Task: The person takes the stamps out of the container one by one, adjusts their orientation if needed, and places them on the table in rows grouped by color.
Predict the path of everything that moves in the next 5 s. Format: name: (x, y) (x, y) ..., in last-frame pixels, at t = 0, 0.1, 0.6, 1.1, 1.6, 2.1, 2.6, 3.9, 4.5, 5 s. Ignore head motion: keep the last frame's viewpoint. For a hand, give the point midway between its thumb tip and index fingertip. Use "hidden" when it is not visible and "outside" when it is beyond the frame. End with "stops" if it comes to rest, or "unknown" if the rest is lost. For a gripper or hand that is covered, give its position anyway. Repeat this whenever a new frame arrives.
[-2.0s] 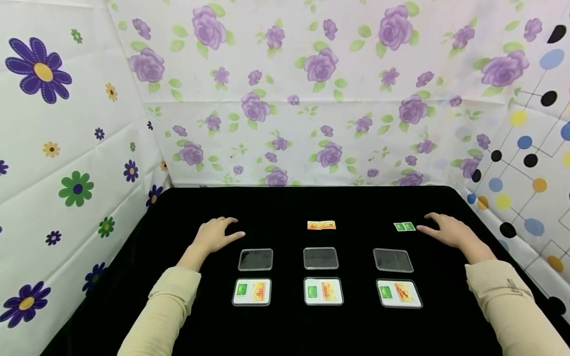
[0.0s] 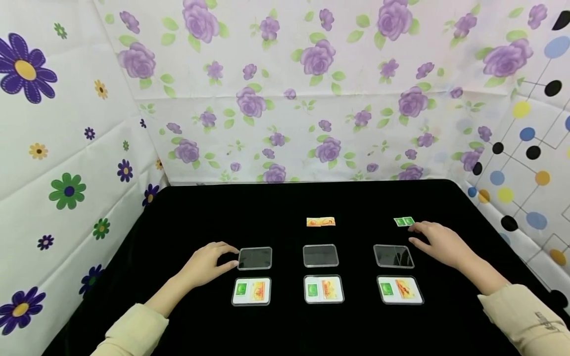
left hand: (236, 256) (237, 260) (235, 281) (237, 287) stops
right hand: (403, 235) (400, 236) (381, 246) (361, 256) (339, 259) (310, 267) (292, 276) (243, 288) (240, 286) (236, 288)

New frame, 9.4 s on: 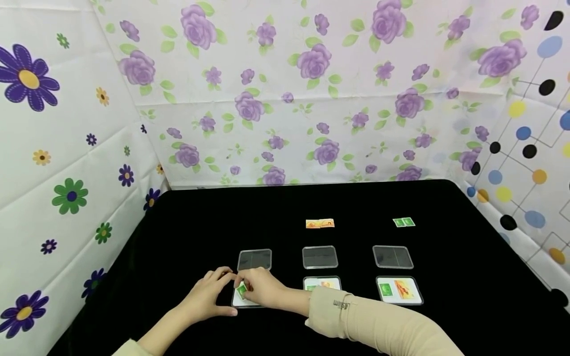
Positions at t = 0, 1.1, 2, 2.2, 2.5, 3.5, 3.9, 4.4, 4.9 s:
green stamp: (242, 290) (275, 277) (311, 270) (318, 267) (333, 261) (372, 236) (385, 228) (386, 223) (388, 221)
right hand: (238, 287) (269, 273) (306, 266) (311, 263) (327, 257) (369, 231) (381, 222) (383, 219) (384, 217)

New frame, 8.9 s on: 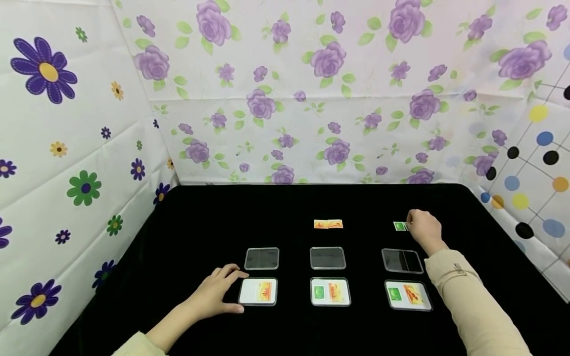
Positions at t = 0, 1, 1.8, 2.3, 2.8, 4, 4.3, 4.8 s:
right hand: (404, 222) (399, 221) (378, 230) (360, 239) (337, 249) (279, 286) (272, 286) (262, 288)

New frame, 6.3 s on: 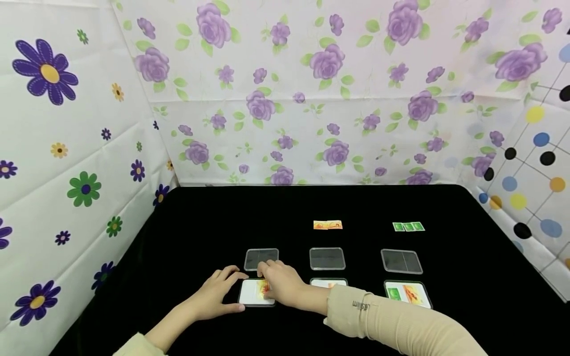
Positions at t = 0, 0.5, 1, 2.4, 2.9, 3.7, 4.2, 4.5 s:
orange and yellow stamp: (265, 289) (264, 290) (268, 292) (285, 266) (292, 255) (306, 232) (310, 222) (311, 222)
right hand: (260, 285) (259, 285) (267, 281) (287, 259) (293, 249) (306, 226) (310, 218) (310, 218)

